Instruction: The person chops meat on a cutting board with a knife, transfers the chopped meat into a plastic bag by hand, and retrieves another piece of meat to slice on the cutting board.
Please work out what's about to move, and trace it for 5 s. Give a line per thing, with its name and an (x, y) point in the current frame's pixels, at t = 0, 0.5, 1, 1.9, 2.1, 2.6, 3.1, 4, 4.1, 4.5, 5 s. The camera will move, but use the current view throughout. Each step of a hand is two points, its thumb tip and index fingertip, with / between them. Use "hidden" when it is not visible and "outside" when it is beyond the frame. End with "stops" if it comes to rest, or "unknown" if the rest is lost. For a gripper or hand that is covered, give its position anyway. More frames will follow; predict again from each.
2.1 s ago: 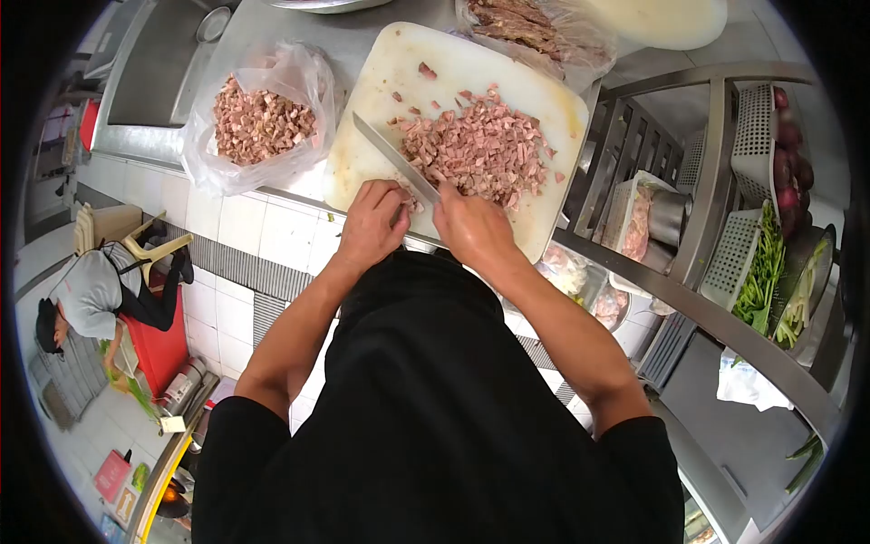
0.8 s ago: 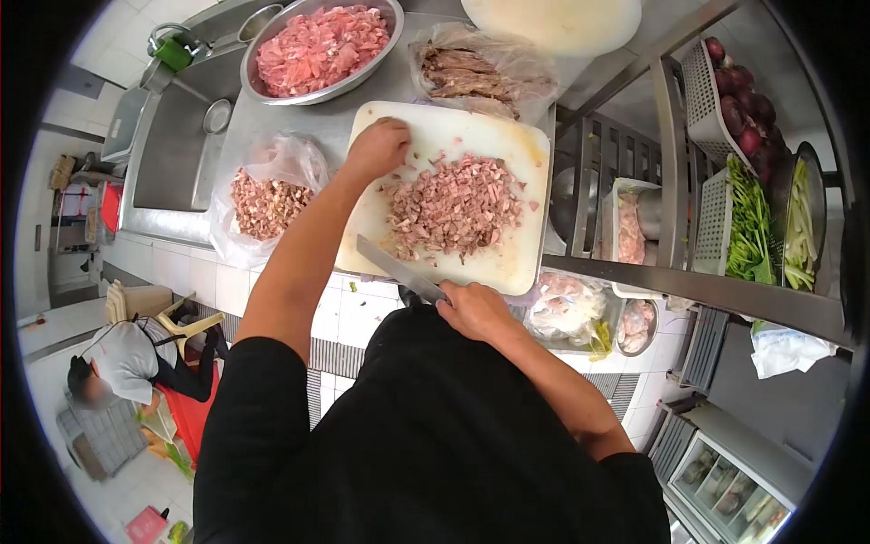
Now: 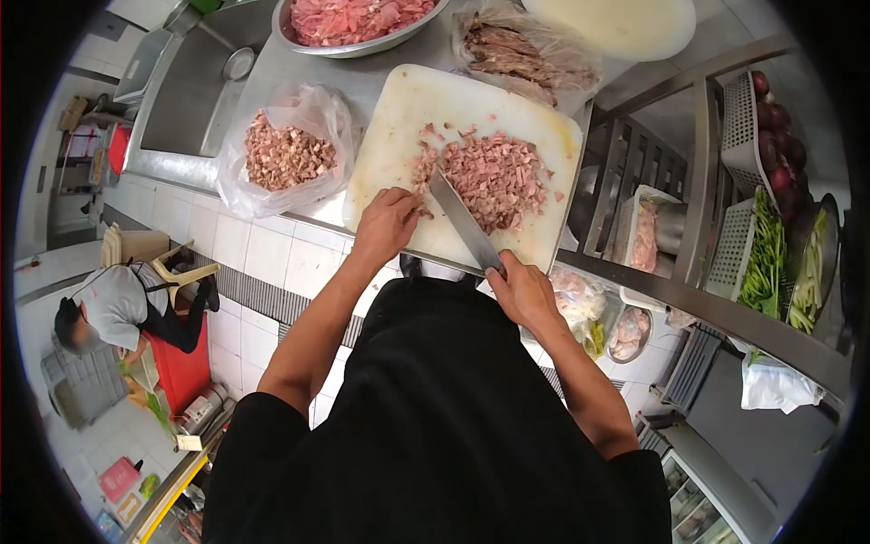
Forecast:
steel cleaver with brown handle: (466, 226) (457, 239) (531, 197) (538, 269) (551, 263) (590, 242) (532, 193) (529, 228) (517, 215) (512, 207) (454, 155)
pile of diced cooked meat: (489, 178) (489, 178) (471, 183) (485, 179) (484, 179) (497, 180) (484, 180) (485, 170) (483, 173) (485, 155) (413, 107)
left hand: (413, 213)/(421, 189) (416, 213)/(416, 205) (450, 230)/(444, 188) (496, 236)/(498, 227) (471, 239)/(473, 225) (481, 216)/(474, 161) (467, 165)/(468, 143) (495, 181)/(465, 129) (513, 177)/(490, 128) (515, 157)/(501, 133) (436, 86)/(415, 63)
right hand: (492, 268)/(504, 263) (483, 278)/(493, 275) (538, 242)/(546, 242) (549, 312)/(557, 314) (560, 314)/(566, 313) (587, 273)/(586, 280) (557, 236)/(564, 234) (526, 258)/(522, 261) (511, 241)/(509, 246) (504, 216)/(505, 218) (445, 169)/(443, 168)

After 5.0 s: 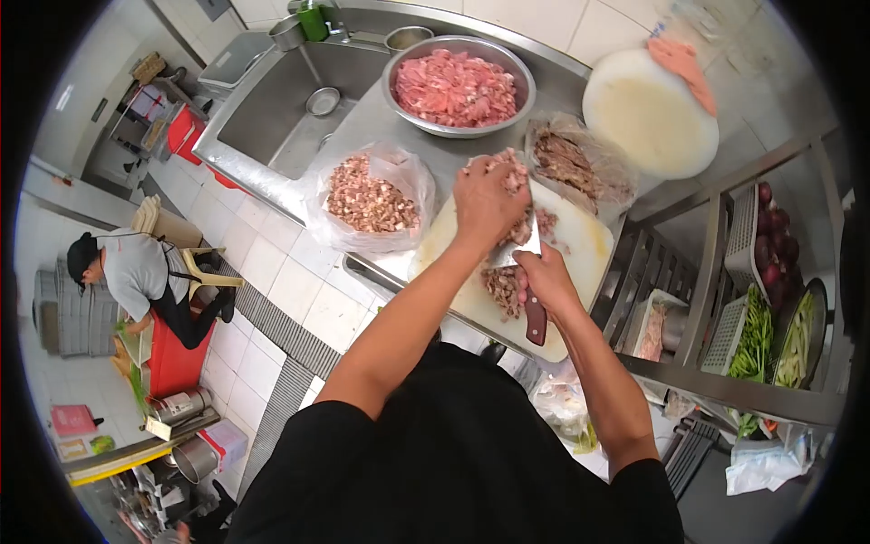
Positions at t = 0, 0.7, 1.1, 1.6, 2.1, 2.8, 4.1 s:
steel cleaver with brown handle: (523, 242) (408, 169) (443, 183) (598, 271) (531, 277) (545, 310) (393, 185)
pile of diced cooked meat: (500, 197) (366, 179) (501, 266) (514, 266) (513, 282) (523, 283) (358, 176)
left hand: (521, 185)/(509, 163) (386, 171)/(369, 161) (386, 172)/(368, 161) (525, 211)/(519, 184) (494, 227)/(495, 212) (535, 310)/(535, 257) (382, 174)/(357, 157)
right hand: (515, 251)/(512, 251) (419, 186)/(428, 190) (462, 214)/(468, 219) (597, 305)/(603, 306) (562, 310)/(563, 303) (537, 338)/(533, 341) (411, 204)/(420, 203)

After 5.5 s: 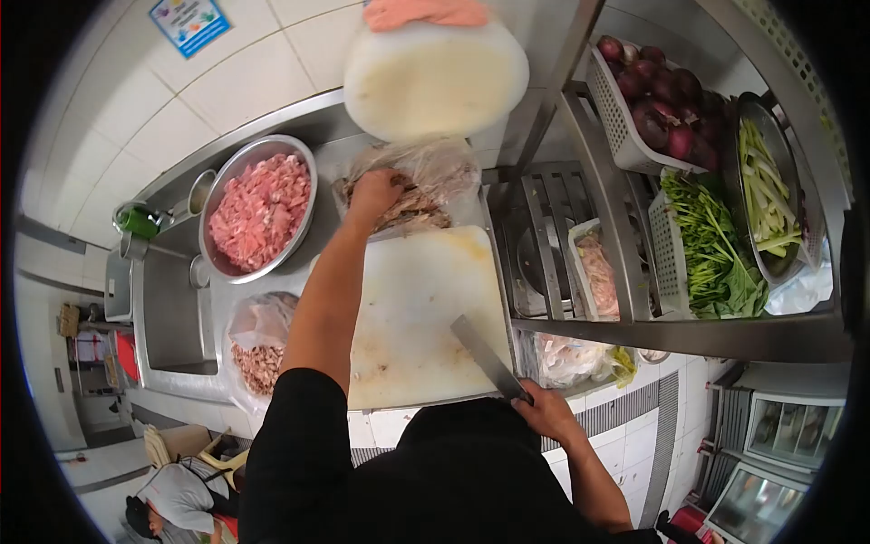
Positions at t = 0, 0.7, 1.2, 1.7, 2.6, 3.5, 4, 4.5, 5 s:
steel cleaver with brown handle: (489, 362) (490, 352) (483, 334) (478, 337) (481, 328) (485, 364) (451, 333) (472, 354) (439, 330)
long slab of cooked brown meat: (405, 194) (390, 165) (381, 302) (402, 331) (412, 347) stops
left hand: (400, 179)/(396, 165) (376, 169)/(374, 158) (386, 312)/(393, 300) (413, 354)/(406, 338) (429, 352)/(414, 335) (450, 352)/(448, 344) (452, 350)/(448, 344) (450, 348)/(444, 341) (438, 356)/(436, 342)
right hand: (514, 398)/(516, 378) (524, 386)/(523, 367) (511, 373)/(512, 354) (501, 374)/(501, 355) (506, 365)/(511, 347) (520, 397)/(531, 389) (485, 363)/(493, 359) (510, 387)/(516, 381) (473, 360)/(483, 351)

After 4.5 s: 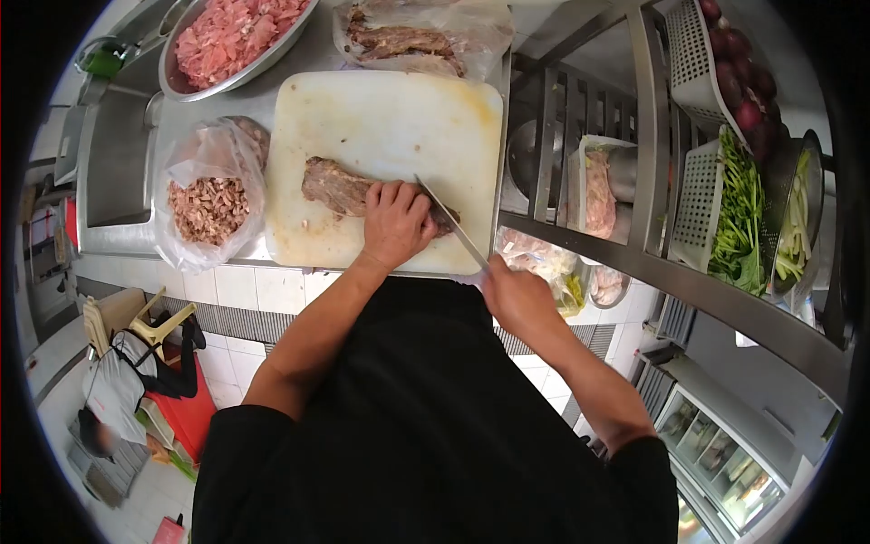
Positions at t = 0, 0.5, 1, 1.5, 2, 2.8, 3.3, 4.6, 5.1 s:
steel cleaver with brown handle: (454, 224) (423, 185) (449, 227) (423, 191) (450, 234) (448, 235) (437, 212) (416, 194) (403, 180)
left hand: (426, 212)/(422, 201) (411, 216)/(413, 199) (412, 212)/(413, 196) (411, 213)/(412, 196) (410, 212)/(411, 195) (413, 214)/(410, 197) (413, 213)/(410, 198) (399, 212)/(402, 190) (399, 212)/(402, 192)
right hand: (490, 276)/(497, 271) (455, 231)/(468, 224) (487, 277)/(494, 271) (459, 238)/(469, 231) (485, 284)/(492, 279) (483, 286)/(490, 280) (473, 266)/(480, 259) (452, 244)/(462, 238) (439, 227)/(446, 223)

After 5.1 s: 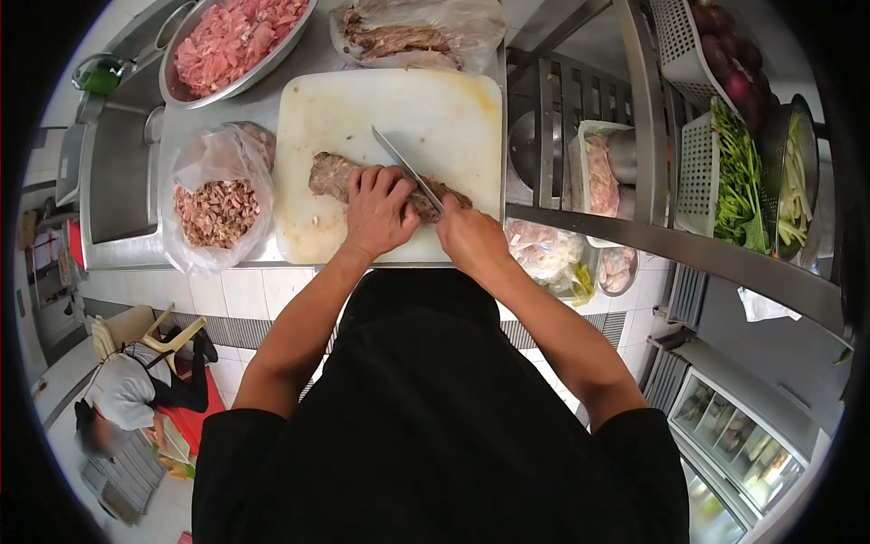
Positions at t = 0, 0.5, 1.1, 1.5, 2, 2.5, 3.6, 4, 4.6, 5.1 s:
steel cleaver with brown handle: (411, 171) (420, 183) (400, 161) (418, 186) (392, 156) (426, 191) (413, 143) (500, 184) (453, 216) (434, 210)
left hand: (409, 203)/(410, 182) (408, 201)/(407, 181) (409, 205)/(406, 186) (406, 203)/(401, 185) (408, 205)/(402, 185) (407, 202)/(400, 183) (402, 196)/(399, 178) (404, 157)/(408, 147) (380, 214)/(372, 165) (398, 203)/(394, 184)
right hand: (449, 215)/(455, 212) (456, 226)/(463, 218) (437, 203)/(445, 196) (454, 231)/(464, 223) (429, 199)/(438, 194) (466, 237)/(475, 231) (446, 201)/(458, 191) (508, 235)/(513, 231) (484, 264)/(492, 258) (468, 256)/(477, 248)

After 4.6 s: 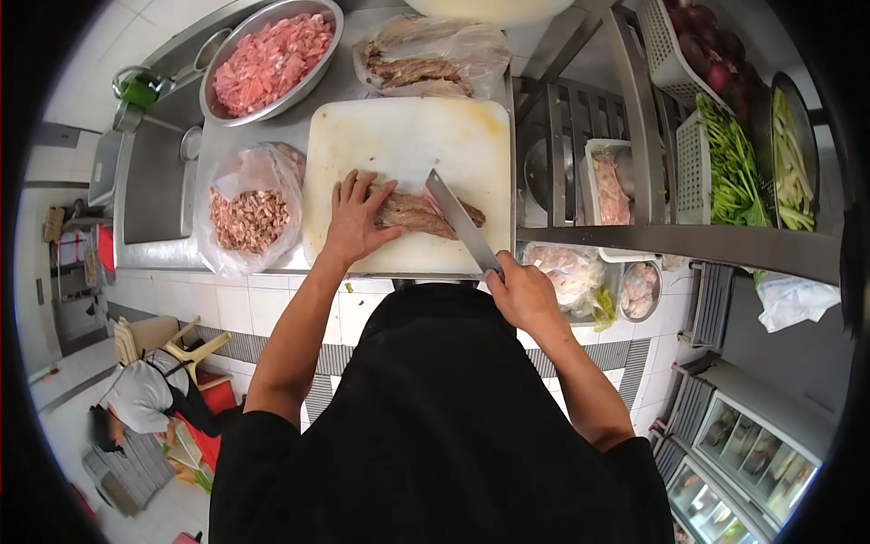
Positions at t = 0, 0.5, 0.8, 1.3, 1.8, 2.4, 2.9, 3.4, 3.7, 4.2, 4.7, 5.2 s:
steel cleaver with brown handle: (464, 226) (446, 221) (458, 229) (445, 226) (439, 212) (423, 205) (439, 219) (413, 199) (414, 196) (433, 222) (409, 207) (445, 215)
long slab of cooked brown meat: (405, 211) (401, 207) (401, 207) (399, 207) (399, 208) (393, 207) (392, 206) (390, 206) (390, 205) (388, 206) (389, 210) (396, 206)
left hand: (399, 227)/(391, 182) (415, 217)/(411, 199) (414, 214)/(411, 198) (415, 214)/(411, 197) (413, 217)/(408, 199) (414, 216)/(408, 199) (410, 218)/(405, 200) (409, 218)/(403, 200) (407, 218)/(402, 200) (408, 218)/(402, 201) (383, 221)/(370, 186) (409, 220)/(401, 191)
right hand: (492, 270)/(501, 266) (476, 262)/(485, 255) (491, 266)/(497, 257) (478, 265)/(483, 261) (476, 247)/(482, 240) (458, 244)/(463, 239) (474, 254)/(480, 252) (445, 237)/(452, 233) (452, 232)/(460, 228) (464, 258)/(470, 254) (441, 250)/(449, 244) (480, 252)/(491, 247)

